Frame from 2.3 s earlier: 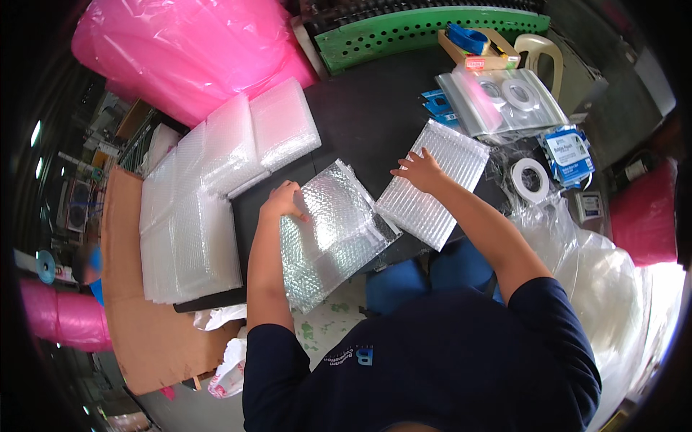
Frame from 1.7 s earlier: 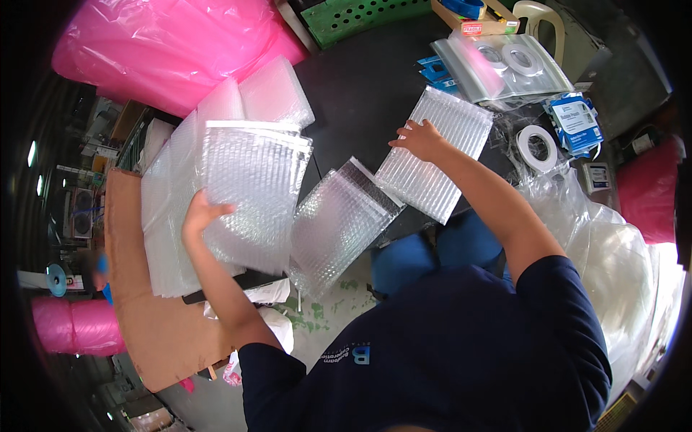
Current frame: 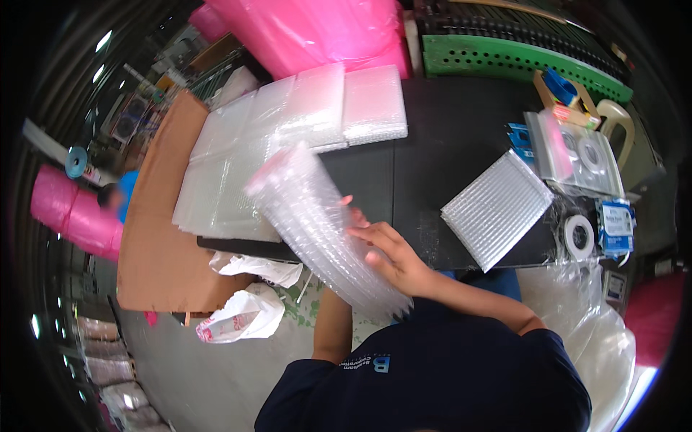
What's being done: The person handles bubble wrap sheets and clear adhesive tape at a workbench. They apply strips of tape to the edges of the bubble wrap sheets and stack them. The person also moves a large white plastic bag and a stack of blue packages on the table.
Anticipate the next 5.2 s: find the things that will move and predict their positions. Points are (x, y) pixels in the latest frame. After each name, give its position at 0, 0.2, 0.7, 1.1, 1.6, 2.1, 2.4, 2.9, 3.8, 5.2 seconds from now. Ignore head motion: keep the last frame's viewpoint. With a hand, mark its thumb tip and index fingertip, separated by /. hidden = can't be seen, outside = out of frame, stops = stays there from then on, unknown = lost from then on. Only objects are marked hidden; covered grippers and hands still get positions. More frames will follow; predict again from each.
bundle of bubble wrap pouches: (322, 232) (331, 241) (372, 236) (388, 238) (370, 205) (351, 215) (356, 199) (500, 200) (473, 211) (463, 245)
stack of bubble wrap pouches: (497, 208) (497, 208) (497, 208) (497, 208) (497, 208) (497, 208) (497, 208) (497, 208) (476, 226) (467, 237)
single bubble wrap pouch: hidden hidden (411, 203) (515, 101) (501, 135) stops
left hand: (325, 222)/(342, 208) (337, 225)/(359, 211) (365, 223)/(385, 211) (374, 239)/(397, 227) (353, 236)/(349, 210) (354, 248)/(332, 224) (353, 227)/(337, 212) (451, 206)/(450, 217) (425, 267)/(414, 217) (411, 239)/(415, 222)
right hand: (363, 262)/(352, 233) (367, 276)/(360, 238) (434, 211)/(436, 218) (544, 122)/(536, 119) (420, 213)/(411, 204) (398, 254)/(398, 216) (419, 237)/(419, 213) (524, 215)/(513, 204) (521, 236)/(518, 198) (491, 264)/(471, 232)

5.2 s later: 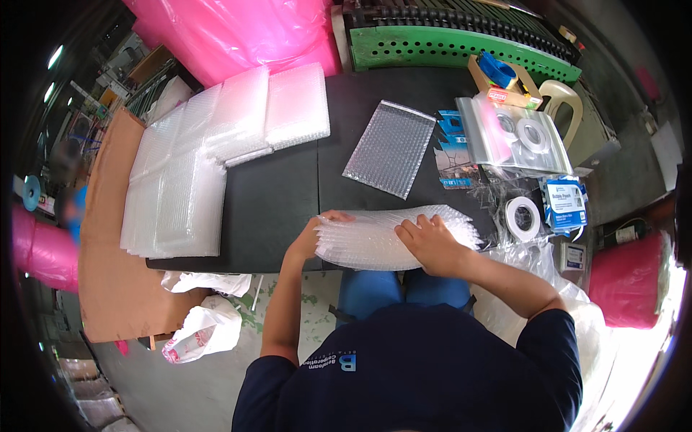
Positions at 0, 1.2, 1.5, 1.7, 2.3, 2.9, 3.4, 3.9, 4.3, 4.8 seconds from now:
bundle of bubble wrap pouches: (395, 240) (298, 92) (299, 92) (306, 94) stops
stack of bubble wrap pouches: (398, 231) (298, 97) (299, 97) (306, 99) (308, 106) stops
single bubble wrap pouch: (389, 149) (389, 149) (389, 149) (389, 149) (392, 149) (285, 9) (366, 122) (326, 166) stops
left hand: (342, 237)/(346, 219) (300, 216)/(283, 208) (299, 216)/(282, 208) (301, 214)/(283, 206) (294, 217)/(278, 209) (298, 215)/(280, 208) (298, 216)/(282, 209) (301, 213)/(285, 205) stops
right hand: (426, 257)/(401, 226) (316, 81)/(316, 84) (312, 81)/(315, 84) (331, 71)/(347, 71) (410, 151)/(439, 149) (397, 44)/(392, 21) (376, 98)/(376, 89) (299, 91)/(319, 64) (297, 91)/(292, 79) (244, 112)/(241, 97)

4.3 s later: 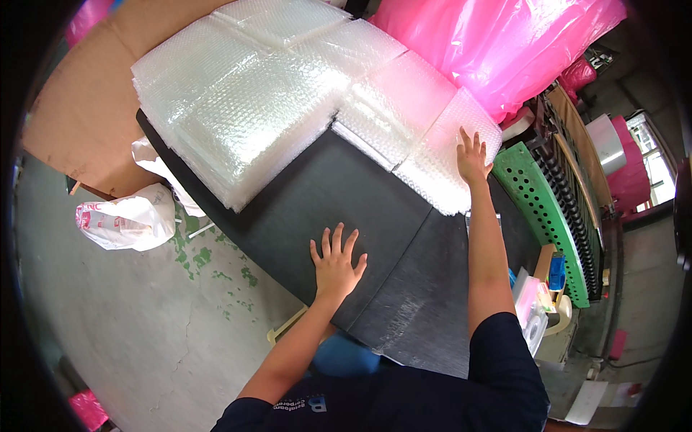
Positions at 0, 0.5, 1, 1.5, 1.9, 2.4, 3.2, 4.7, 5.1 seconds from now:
right hand: (459, 146)/(463, 129) (417, 111)/(425, 93) (401, 123)/(413, 101) (411, 105)/(401, 87) (401, 113)/(396, 95) (407, 110)/(407, 98) (395, 118)/(394, 102) (397, 123)/(386, 110) (395, 129)/(384, 109)

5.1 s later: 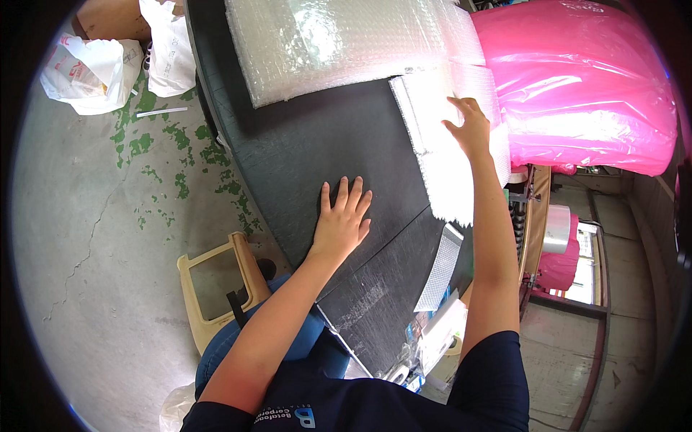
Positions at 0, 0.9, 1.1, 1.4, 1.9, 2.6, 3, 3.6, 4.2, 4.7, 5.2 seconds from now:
large translucent white plastic bag: hidden hidden hidden hidden (362, 415) (362, 415) outside outside outside outside outside
right hand: (446, 121)/(450, 99) (442, 124)/(447, 99) (448, 124)/(453, 102) (593, 336)/(610, 321) unknown

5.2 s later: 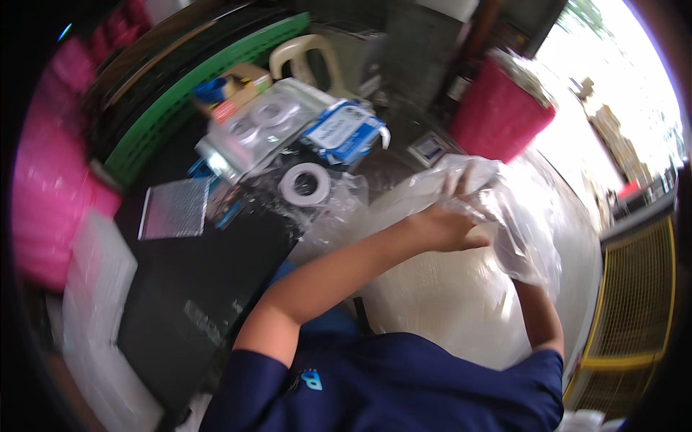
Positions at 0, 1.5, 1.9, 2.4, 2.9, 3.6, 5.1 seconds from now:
large translucent white plastic bag: (460, 265) (416, 257) stops
single bubble wrap pouch: hidden (196, 181) (196, 181) (165, 193) (165, 335) (151, 349) (151, 349)
white tape roll: (306, 185) (306, 185) (308, 187) (309, 188) (322, 194) (233, 278) hidden
left hand: (485, 242)/(492, 215) (199, 321)/(189, 311) (204, 191)/(168, 205) (181, 215)/(151, 217) (199, 364)/(190, 347) (185, 308)/(185, 305) (177, 290)/(176, 290)
right hand: (495, 233)/(494, 214) (265, 216)/(274, 213) (313, 180)/(310, 174) (319, 175)/(318, 162) (340, 194)/(342, 185) (244, 275)/(237, 258) (267, 313)/(244, 304)

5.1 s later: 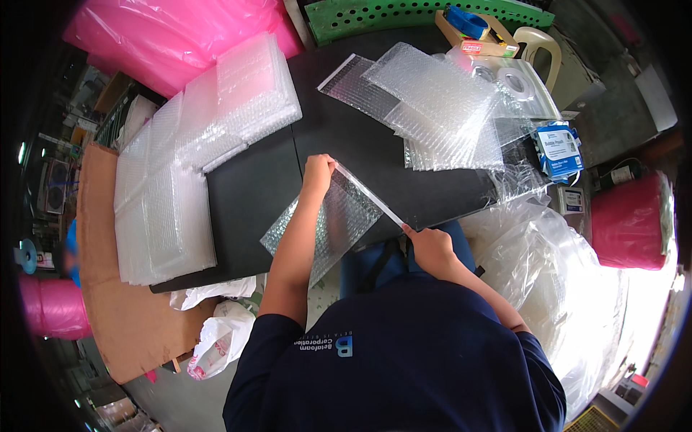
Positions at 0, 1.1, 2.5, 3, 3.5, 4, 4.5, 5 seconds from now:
single bubble wrap pouch: (324, 225) (325, 221) (327, 219) (338, 234) (348, 229) (354, 231) (356, 225) (463, 222)
left hand: (334, 162)/(332, 162) (378, 201)/(335, 168) (379, 207)/(333, 167) (378, 192)/(375, 190) (369, 194)/(366, 188) (368, 192)/(361, 183) (344, 171)/(328, 163) (425, 201)/(419, 194)
right hand: (424, 246)/(406, 224) (419, 251)/(405, 226) (419, 244)/(408, 222) (429, 178)/(427, 172) (381, 201)/(384, 199) (378, 194)/(378, 190) (371, 197)/(364, 179) (506, 156)/(500, 145)

